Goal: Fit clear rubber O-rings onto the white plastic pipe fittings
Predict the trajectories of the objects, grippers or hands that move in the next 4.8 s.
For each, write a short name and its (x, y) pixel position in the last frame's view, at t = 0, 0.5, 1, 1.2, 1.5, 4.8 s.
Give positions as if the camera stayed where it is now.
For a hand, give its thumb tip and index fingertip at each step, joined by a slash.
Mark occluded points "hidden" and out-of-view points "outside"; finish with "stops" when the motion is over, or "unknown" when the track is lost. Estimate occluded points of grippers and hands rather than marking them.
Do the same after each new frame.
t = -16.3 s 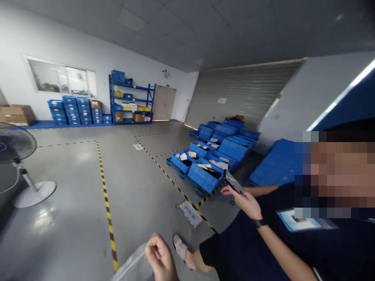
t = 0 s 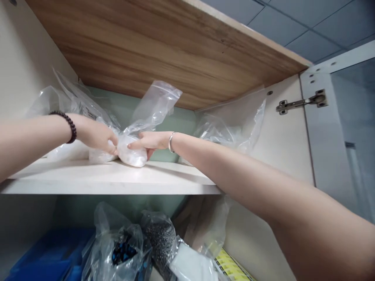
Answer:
green-labelled bag of white parts: (132, 150) (150, 152) (154, 151) (152, 152) (151, 153) (139, 147)
large clear bag of white parts: (237, 139) (237, 139) (235, 155) (232, 154) (199, 151) (197, 155)
left hand: (116, 155)/(116, 150) (151, 162)/(149, 153) (151, 165)/(150, 152) (146, 165)/(150, 149) (145, 163)/(151, 147) unknown
right hand: (125, 150)/(130, 145) (212, 149)/(227, 155) (220, 166)/(223, 152) (218, 162)/(215, 150) (187, 156)/(189, 145) unknown

